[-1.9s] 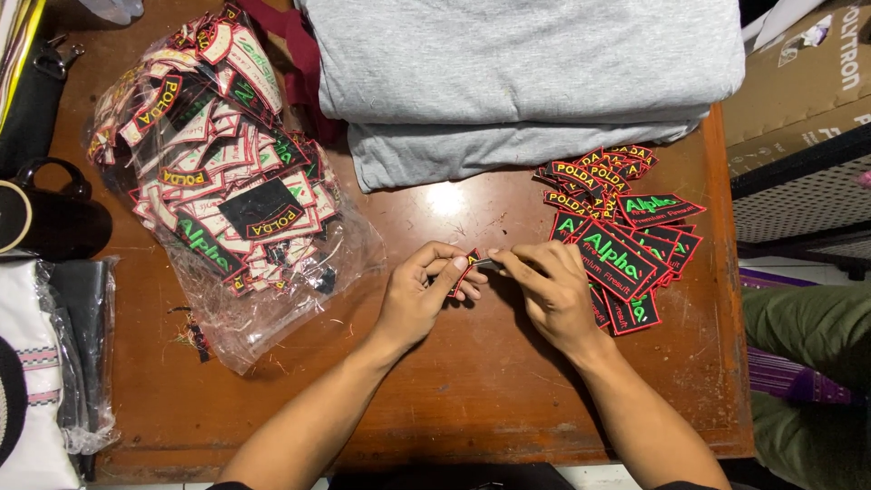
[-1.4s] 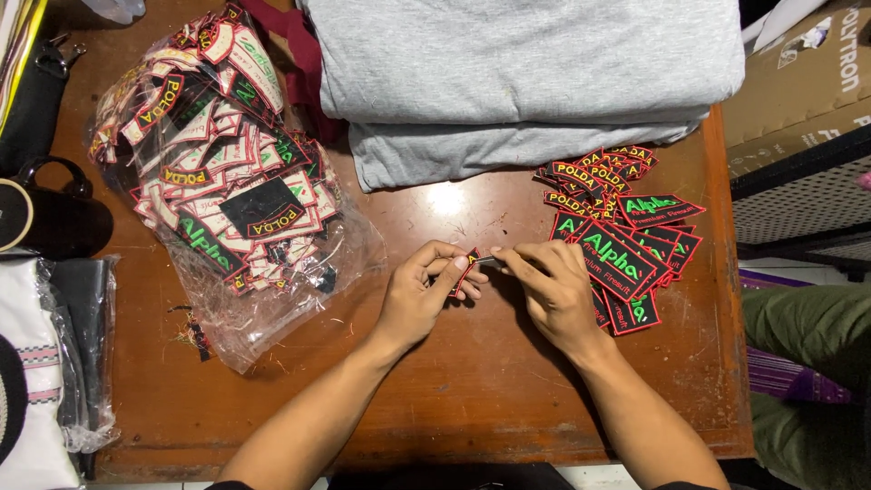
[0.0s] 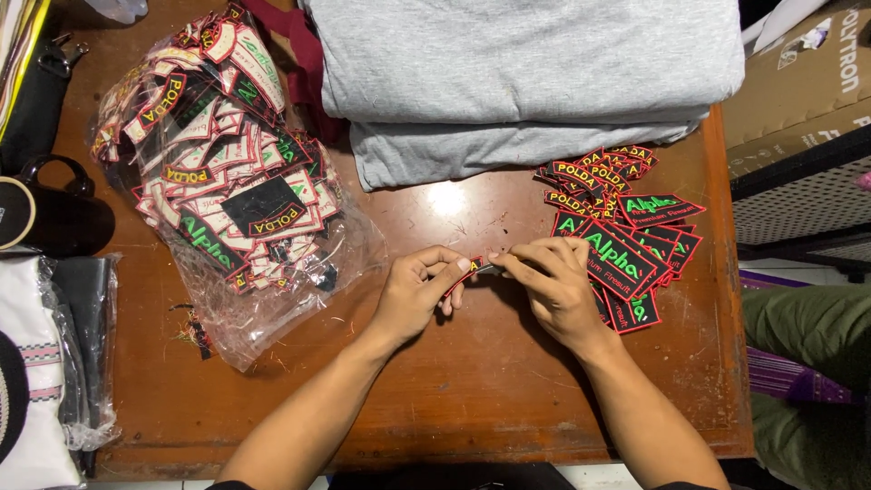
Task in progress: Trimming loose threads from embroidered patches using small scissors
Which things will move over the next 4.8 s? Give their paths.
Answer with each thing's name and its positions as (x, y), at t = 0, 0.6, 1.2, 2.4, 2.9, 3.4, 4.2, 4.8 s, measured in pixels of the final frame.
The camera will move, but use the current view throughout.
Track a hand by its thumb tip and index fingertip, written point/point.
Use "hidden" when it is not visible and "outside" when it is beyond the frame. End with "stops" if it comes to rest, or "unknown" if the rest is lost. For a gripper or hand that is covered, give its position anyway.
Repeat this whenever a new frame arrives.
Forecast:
left hand: (467, 263)/(475, 270) (468, 263)/(476, 269) (468, 262)/(475, 267) (463, 260)/(476, 255) (456, 255)/(470, 246) (456, 255)/(469, 250) (469, 265)/(475, 248) (467, 261)/(471, 255)

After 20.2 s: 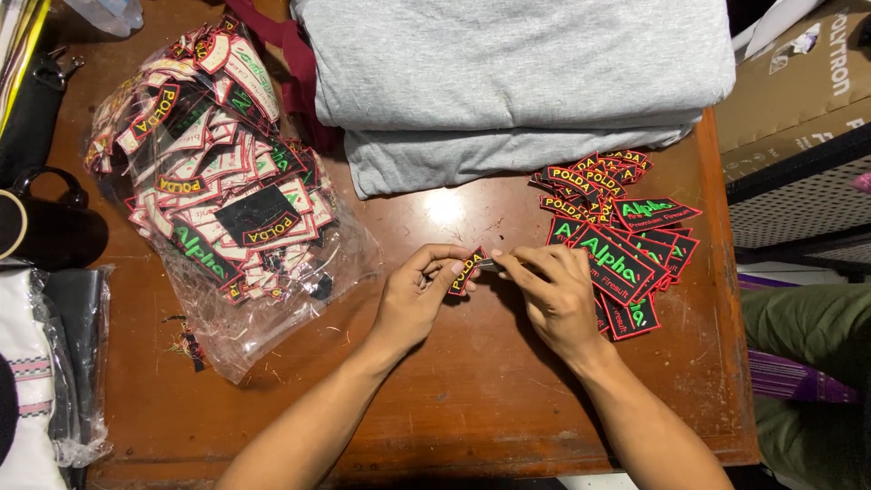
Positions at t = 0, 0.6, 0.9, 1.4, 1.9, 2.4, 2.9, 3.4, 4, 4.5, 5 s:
small metal thread scissors: (493, 267) (488, 274) (486, 278) (485, 282) (486, 281) (487, 278) (485, 279) (485, 279) (497, 268) (479, 281) (489, 266)
right hand: (511, 272)/(495, 258) (509, 275)/(489, 267) (507, 278)/(487, 269) (508, 279)/(486, 274) (508, 280)/(488, 275) (509, 276)/(489, 271) (509, 279)/(488, 272) (512, 279)/(488, 273) (512, 271)/(497, 262) (499, 281)/(482, 273) (496, 276)/(491, 256)

